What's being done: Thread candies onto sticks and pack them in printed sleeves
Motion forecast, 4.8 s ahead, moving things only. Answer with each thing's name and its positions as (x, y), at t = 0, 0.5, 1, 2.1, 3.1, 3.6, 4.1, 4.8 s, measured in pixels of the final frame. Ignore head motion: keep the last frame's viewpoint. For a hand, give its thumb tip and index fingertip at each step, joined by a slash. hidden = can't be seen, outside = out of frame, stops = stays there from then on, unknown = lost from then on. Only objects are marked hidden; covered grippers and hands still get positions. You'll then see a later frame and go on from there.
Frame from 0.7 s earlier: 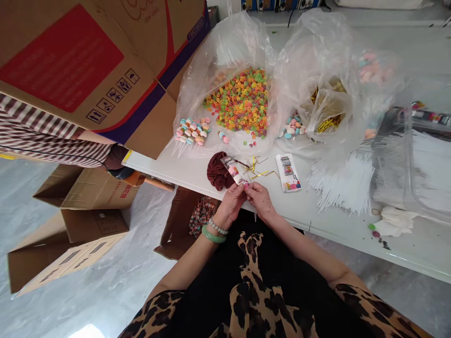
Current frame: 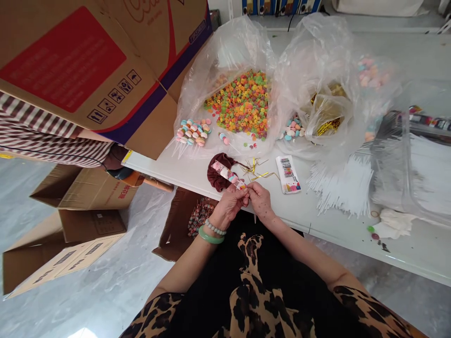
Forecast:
marshmallow candy skewer: (233, 178) (229, 178) (234, 176) (243, 181) (247, 173) (246, 175) (244, 174) (248, 174)
printed clear candy sleeve: (228, 175) (226, 174) (232, 171) (242, 177) (249, 170) (248, 172) (245, 171) (250, 171)
left hand: (250, 189)/(245, 184) (242, 181)/(241, 185) (242, 180)/(247, 181) (247, 193)/(247, 201) (244, 187)/(239, 194) (243, 186)/(238, 195) (240, 183)/(237, 191) (246, 183)/(239, 194)
right hand: (247, 188)/(245, 193) (244, 191)/(241, 195) (239, 186)/(241, 196) (240, 190)/(240, 184) (253, 186)/(250, 187) (246, 191)/(247, 194) (247, 194)/(246, 193) (245, 188)/(247, 189)

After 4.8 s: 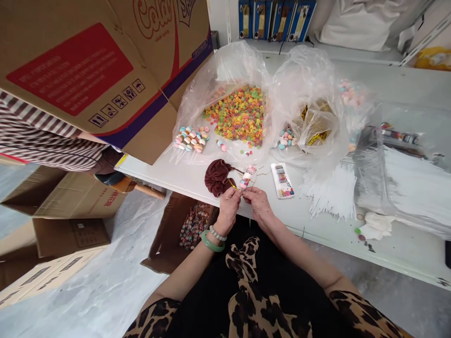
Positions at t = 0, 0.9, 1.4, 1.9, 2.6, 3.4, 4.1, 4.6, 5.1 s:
marshmallow candy skewer: (246, 179) (251, 193) (244, 206) (236, 220) hidden hidden hidden hidden hidden
printed clear candy sleeve: (247, 177) (253, 192) (245, 206) (235, 223) hidden hidden hidden hidden hidden
gold twist tie: (238, 189) (243, 201) hidden hidden hidden hidden hidden hidden hidden
printed clear candy sleeve: (282, 180) (282, 180) (282, 180) (282, 180) (282, 180) (282, 179) (261, 184) (188, 172) (184, 156)
left hand: (244, 188)/(237, 198) (247, 199)/(242, 207) (233, 201)/(232, 207) (233, 203)/(250, 211) (191, 220)/(188, 220) (219, 185)/(219, 179) (268, 181)/(265, 184) (194, 169)/(195, 173) (187, 154)/(185, 160)
right hand: (243, 193)/(245, 194) (243, 204)/(245, 200) (241, 201)/(237, 204) (240, 205)/(240, 203) (240, 210)/(240, 213) (289, 186)/(288, 187) (266, 183)/(267, 188) (231, 154)/(231, 154) (226, 145)/(228, 148)

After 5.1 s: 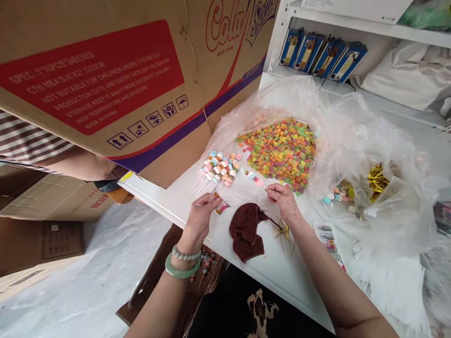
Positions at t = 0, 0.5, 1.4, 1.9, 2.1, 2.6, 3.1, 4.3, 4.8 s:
printed clear candy sleeve: (218, 203) (202, 180) (233, 167) (244, 163) (248, 161) (260, 154) hidden (251, 207) (253, 204)
marshmallow candy skewer: (256, 179) (258, 163) (277, 186) (280, 186) (282, 187) (288, 185) (276, 202) (261, 218) (259, 214)
left hand: (222, 198)/(216, 203) (214, 184)/(211, 188) (237, 156)/(238, 157) (241, 165)/(242, 164) (238, 171)/(241, 168) (264, 159)/(259, 154) (262, 191)/(259, 185) (257, 199)/(258, 202) (258, 198)/(257, 204)
right hand: (267, 191)/(267, 193) (269, 167)/(265, 171) (287, 197)/(285, 200) (290, 198)/(288, 202) (292, 198)/(289, 201) (296, 198)/(294, 202) (294, 219)/(289, 223) (270, 232)/(266, 236) (264, 223)/(260, 226)

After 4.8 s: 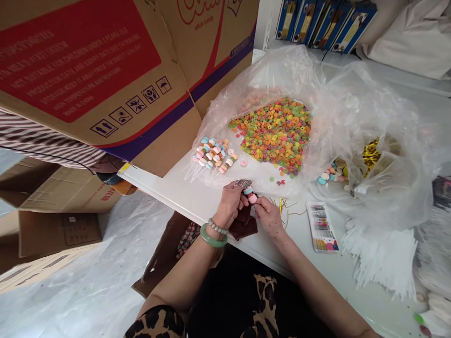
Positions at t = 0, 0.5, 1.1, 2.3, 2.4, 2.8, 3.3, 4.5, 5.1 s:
printed clear candy sleeve: (243, 185) (248, 161) hidden hidden hidden (273, 257) (292, 227) hidden (290, 265)
marshmallow candy skewer: (251, 195) (268, 186) (264, 200) (281, 261) (281, 267) (290, 284) (300, 260) (313, 252) (310, 243)
pink marshmallow: (244, 162) (248, 174) (254, 191) hidden hidden hidden hidden (315, 241) (311, 230)
dark maroon cloth: (244, 223) (244, 223) (244, 223) (244, 223) (244, 223) (244, 223) (244, 223) (244, 223) (239, 205)
left hand: (249, 179)/(249, 186) (246, 163)/(245, 162) (257, 186)/(256, 189) (279, 267)/(270, 248) (279, 275)/(271, 257) (293, 291)/(282, 273) (317, 260)/(306, 254) (315, 284)/(303, 269) (241, 225)/(237, 223)
right hand: (256, 204)/(253, 207) (273, 197)/(272, 203) (276, 216)/(275, 222) (299, 290)/(292, 288) (301, 296)/(294, 293) (310, 310)/(299, 305) (314, 280)/(304, 277) (318, 275)/(310, 270) (311, 262)/(308, 260)

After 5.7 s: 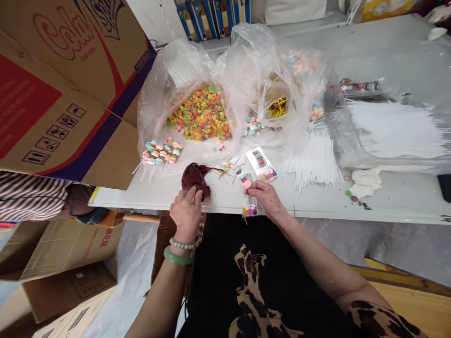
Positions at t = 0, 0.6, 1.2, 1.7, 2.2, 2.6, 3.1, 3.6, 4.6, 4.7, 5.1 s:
printed clear candy sleeve: (249, 206) (237, 193) (221, 180) (205, 178) (204, 177) (204, 177) (203, 177) (207, 176) (211, 179) (211, 179) (218, 180)
marshmallow candy skewer: (244, 179) (235, 178) (239, 175) (239, 185) (236, 188) (234, 190) stops
pink marshmallow: (237, 170) (226, 169) (232, 166) (228, 177) (225, 181) (223, 183) (222, 184) hidden hidden hidden hidden
left hand: (202, 192)/(200, 195) (240, 194)/(238, 196) (231, 184)/(232, 187) (211, 178)/(213, 181) (209, 179)/(209, 182) (208, 176)/(210, 182) (209, 178)/(210, 179) (213, 183)/(214, 184) (219, 188)/(219, 184) (221, 189)/(220, 185) (227, 193)/(225, 186)
right hand: (248, 189)/(249, 192) (244, 192)/(241, 192) (247, 187)/(248, 189) (251, 196)/(251, 201) (250, 198)/(248, 203) (249, 200)/(247, 205) (252, 199)/(248, 204) (246, 204)/(249, 206) (244, 205)/(245, 208) (243, 205)/(245, 208) (247, 202)/(246, 206)

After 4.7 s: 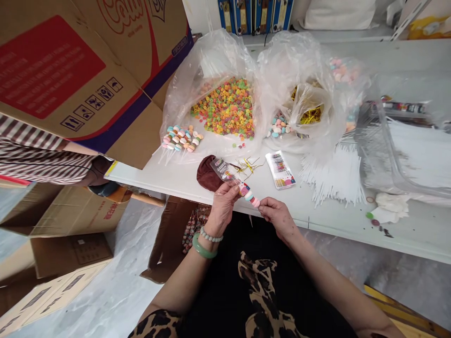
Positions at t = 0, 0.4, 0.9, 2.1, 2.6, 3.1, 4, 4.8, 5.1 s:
printed clear candy sleeve: (228, 175) (235, 177) (233, 177) (236, 180) (245, 185) (243, 187) (232, 177) (239, 178) (241, 186)
marshmallow candy skewer: (249, 194) (251, 193) (248, 196) (246, 192) (250, 191) (248, 191) (236, 181) (241, 181) (243, 189)
left hand: (241, 186)/(238, 182) (245, 192)/(243, 184) (244, 188)/(244, 190) (241, 183)/(241, 181) (252, 187)/(250, 185) (251, 187)/(248, 187) (247, 186)/(246, 186) (249, 196)/(247, 200) (251, 206)/(247, 214)
right hand: (259, 207)/(260, 210) (263, 204)/(261, 208) (257, 207)/(258, 210) (255, 202)/(255, 206) (256, 198)/(262, 207) (260, 197)/(261, 205) (251, 198)/(249, 203) (258, 205)/(256, 212) (257, 201)/(254, 206)

